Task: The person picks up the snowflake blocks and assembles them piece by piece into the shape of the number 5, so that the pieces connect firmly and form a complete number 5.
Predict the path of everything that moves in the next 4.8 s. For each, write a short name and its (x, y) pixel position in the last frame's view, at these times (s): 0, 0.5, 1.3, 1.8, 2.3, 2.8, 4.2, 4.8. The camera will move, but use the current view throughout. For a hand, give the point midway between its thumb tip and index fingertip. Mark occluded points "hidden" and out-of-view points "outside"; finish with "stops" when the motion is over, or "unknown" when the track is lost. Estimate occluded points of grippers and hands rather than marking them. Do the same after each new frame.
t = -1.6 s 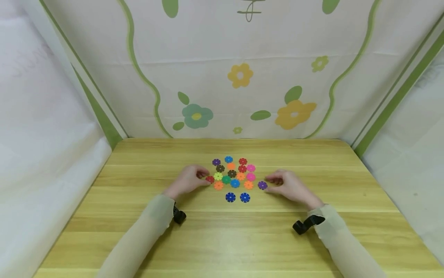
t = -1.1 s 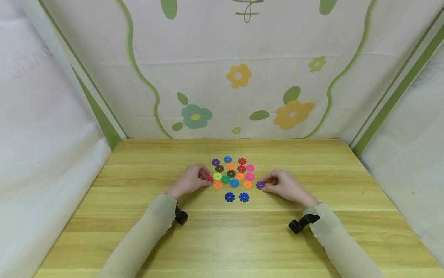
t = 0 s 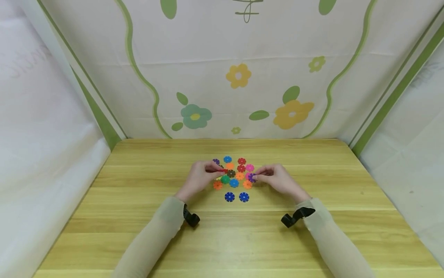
red snowflake block: (225, 171) (229, 170) (232, 171) stops
purple snowflake block: (252, 178) (249, 170) (247, 169) (245, 166) (242, 168) (241, 168) (241, 171) (244, 171)
left hand: (224, 174) (227, 173) stops
right hand: (255, 178) (253, 170) (248, 168) (248, 167) (245, 169) (244, 169) (240, 172) (243, 173)

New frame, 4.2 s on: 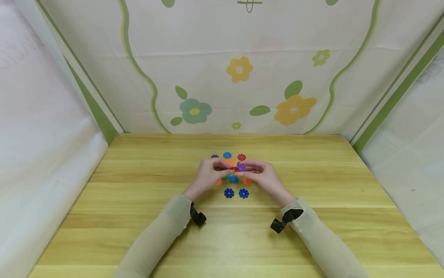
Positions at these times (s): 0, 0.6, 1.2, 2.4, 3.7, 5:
yellow snowflake block: hidden hidden (217, 171) (220, 169) (228, 170) (231, 170)
left hand: (233, 172) (230, 170) (217, 171) (221, 171) (226, 171) (230, 169)

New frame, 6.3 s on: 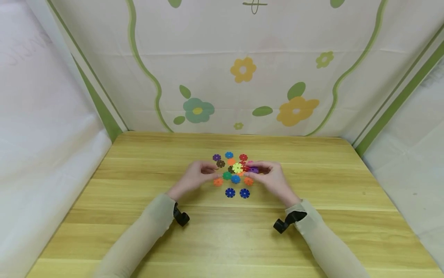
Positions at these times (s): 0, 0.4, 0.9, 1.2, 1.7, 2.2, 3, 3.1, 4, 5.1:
red snowflake block: (246, 168) (248, 167) (248, 167) (248, 168) (248, 168) (247, 169) (243, 170) (243, 170) (245, 174) (246, 180)
purple snowflake block: (254, 170) (256, 168) (256, 169) (256, 170) (257, 169) (255, 171) (252, 172) (252, 172) (252, 176) (253, 179)
yellow snowflake block: (237, 168) (240, 167) (240, 167) (239, 168) (240, 167) (239, 168) (235, 170) (235, 170) (237, 174) (238, 180)
orange snowflake block: (219, 181) (219, 181) (218, 181) (218, 180) (220, 175) (223, 171) (226, 171) (227, 171) (227, 171) (228, 177)
left hand: (220, 174) (219, 183) (219, 183) (218, 182) (221, 177) (223, 174) (227, 175) (227, 174) (227, 174) (230, 180)
right hand: (246, 170) (248, 169) (248, 170) (248, 170) (248, 170) (248, 170) (244, 172) (244, 173) (240, 176) (238, 181)

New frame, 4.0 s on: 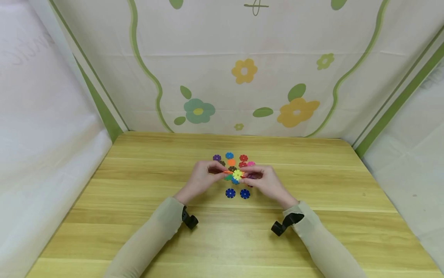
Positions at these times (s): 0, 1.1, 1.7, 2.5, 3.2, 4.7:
red snowflake block: (246, 175) (246, 180) (246, 179) (247, 181) (248, 178) (257, 173)
purple snowflake block: (253, 177) (253, 180) (255, 178) (254, 180) (256, 178) (265, 173)
yellow snowflake block: (237, 175) (238, 180) (238, 180) (238, 183) (240, 178) (249, 173)
orange snowflake block: (228, 172) (229, 178) (229, 178) (231, 181) (231, 177) (241, 172)
left hand: (228, 175) (230, 181) (229, 182) (231, 185) (231, 179) (217, 158)
right hand: (240, 176) (239, 182) (238, 181) (237, 183) (241, 180) (250, 174)

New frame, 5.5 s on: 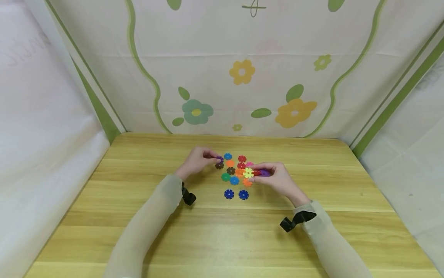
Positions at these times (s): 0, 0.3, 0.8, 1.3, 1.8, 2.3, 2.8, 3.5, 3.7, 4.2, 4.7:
purple snowflake block: (219, 160) (221, 165) (223, 169) (226, 170) (228, 171) (230, 172) (231, 173) stops
left hand: (219, 160) (221, 166) (223, 170) (224, 171) (226, 173) (227, 173) (230, 177) (232, 179) stops

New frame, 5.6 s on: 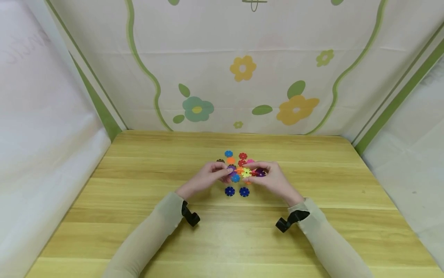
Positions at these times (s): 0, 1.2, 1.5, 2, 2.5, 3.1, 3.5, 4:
left hand: (231, 175) (225, 162) (227, 174) (228, 176) (227, 171) stops

